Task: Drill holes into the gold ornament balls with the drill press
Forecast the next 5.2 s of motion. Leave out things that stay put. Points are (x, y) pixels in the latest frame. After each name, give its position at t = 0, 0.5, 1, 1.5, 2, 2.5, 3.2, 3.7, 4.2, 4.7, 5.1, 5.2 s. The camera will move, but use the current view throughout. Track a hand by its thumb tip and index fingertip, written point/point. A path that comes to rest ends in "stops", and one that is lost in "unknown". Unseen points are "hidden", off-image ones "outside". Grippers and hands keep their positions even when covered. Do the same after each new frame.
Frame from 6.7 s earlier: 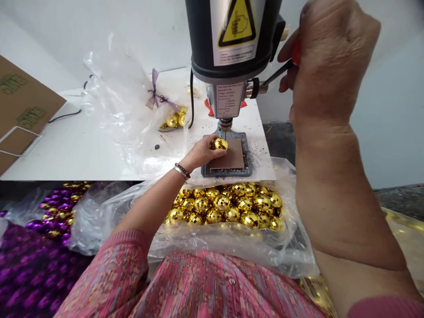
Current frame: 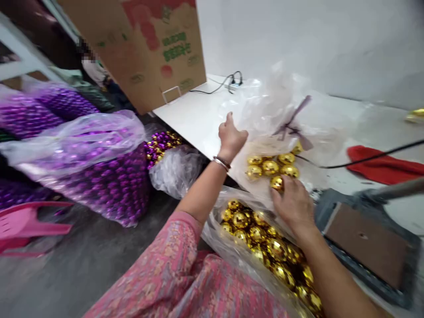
gold ornament ball: (278, 184) (274, 188) (282, 184) (305, 224) (339, 216) (361, 217) (365, 221) (366, 222) stops
left hand: (244, 133)/(238, 115) (277, 149)/(281, 139) (205, 138)/(205, 125) (325, 241)/(319, 221) (354, 224)/(343, 216) (372, 230)/(364, 216) (370, 237)/(366, 211) (372, 239)/(367, 212) (371, 239)/(367, 210) (371, 239)/(367, 212) (371, 240)/(369, 217) (372, 240)/(370, 217)
right hand: (271, 186)/(279, 174) (268, 192)/(277, 181) (273, 187)/(290, 175) (293, 227)/(307, 207) outside/(418, 281) outside unknown

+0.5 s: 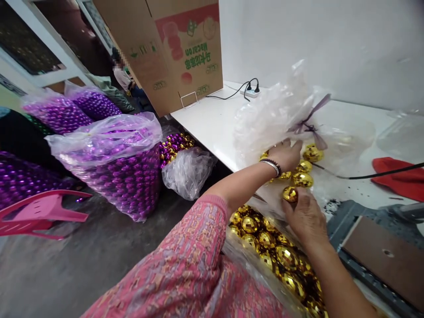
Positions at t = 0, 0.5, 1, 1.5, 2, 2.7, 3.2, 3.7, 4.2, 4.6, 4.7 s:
gold ornament ball: (290, 195) (299, 191) (324, 233) (364, 230) (392, 234) (397, 240) (399, 241) stops
left hand: (295, 156)/(299, 146) (222, 140)/(223, 128) (347, 251)/(341, 232) (383, 240)/(370, 231) (406, 250)/(397, 234) (403, 259)/(399, 230) (407, 261)/(401, 230) (405, 261)/(400, 228) (405, 261)/(401, 231) (405, 261)/(403, 236) (406, 262)/(404, 237)
right hand: (283, 199)/(293, 188) (289, 193)/(308, 183) (310, 236)/(327, 217) outside outside unknown

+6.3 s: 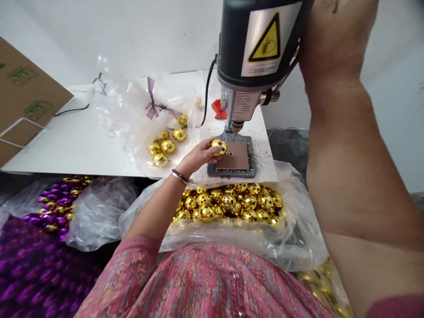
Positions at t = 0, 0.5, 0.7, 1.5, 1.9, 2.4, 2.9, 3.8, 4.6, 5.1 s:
drill press lever with red knob: hidden (293, 63) (293, 74) (292, 116) (286, 120) (297, 88) (300, 89) (298, 56) (301, 71) (291, 115)
gold ornament ball: (219, 148) (227, 146) (231, 148) (233, 149) (233, 148) (227, 155) hidden hidden hidden hidden
gold ornament ball: (168, 146) (168, 146) (168, 146) (168, 146) (168, 146) (168, 146) (166, 138) (221, 146) (232, 149) (233, 149)
left hand: (222, 147)/(223, 143) (230, 150)/(229, 142) (233, 155)/(231, 143) (237, 156)/(235, 145) (237, 156)/(235, 147) (236, 164)/(231, 155) (168, 142)/(169, 137) (226, 147)/(225, 147) (237, 156)/(234, 143) (237, 156)/(235, 144)

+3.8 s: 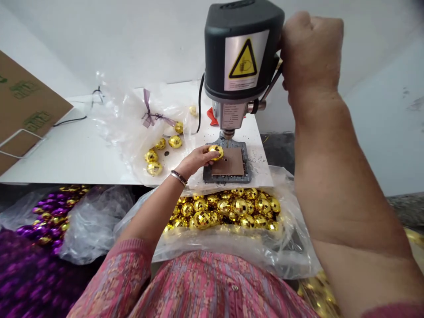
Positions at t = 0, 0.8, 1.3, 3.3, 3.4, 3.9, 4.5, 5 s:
drill press lever with red knob: (281, 69) (284, 83) (278, 123) (284, 100) (284, 98) (283, 68) (280, 69) (277, 115)
gold ornament ball: (216, 153) (228, 155) (228, 155) hidden hidden hidden hidden hidden
gold ornament ball: (176, 141) (176, 141) (176, 141) (179, 143) (184, 144) (214, 152) (228, 155) (227, 155)
left hand: (220, 153)/(220, 153) (232, 162)/(229, 149) (232, 162)/(230, 150) (184, 149)/(181, 139) (186, 143)/(188, 139) (221, 155)/(218, 151) (230, 163)/(229, 148) (233, 164)/(229, 150)
right hand: (294, 21)/(273, 50) (298, 42)/(272, 55) (285, 119)/(270, 101) (316, 68)/(272, 86) (308, 67)/(273, 75) (297, 14)/(284, 43) (295, 17)/(276, 46) (283, 111)/(264, 101)

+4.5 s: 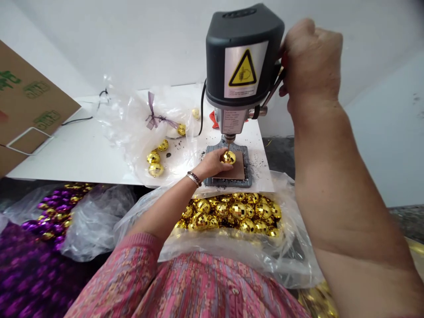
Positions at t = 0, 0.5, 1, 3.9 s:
drill press lever with red knob: (282, 75) (278, 121) (274, 132) (282, 78)
gold ornament ball: (156, 170) (156, 170) (156, 170) (228, 158)
right hand: (298, 26)/(278, 53) (284, 118)/(264, 107) (274, 130)/(263, 118) (296, 26)/(286, 53)

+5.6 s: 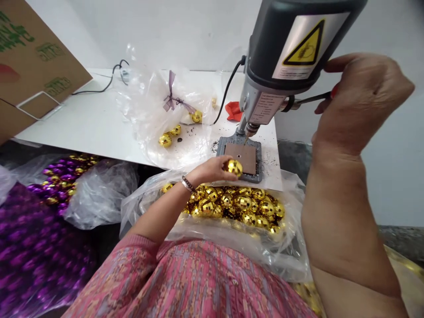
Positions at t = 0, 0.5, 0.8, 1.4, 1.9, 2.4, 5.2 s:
drill press lever with red knob: hidden hidden hidden (335, 70) (333, 70) (335, 71) (327, 103)
gold ornament ball: (165, 140) (163, 137) (172, 139) (225, 144) (238, 146) (242, 149) hidden
left hand: (238, 178)/(236, 164) (169, 139)/(170, 135) (175, 146)/(174, 136) (230, 146)/(228, 142) (241, 153)/(239, 148) (244, 158)/(243, 150) (183, 132)/(179, 126)

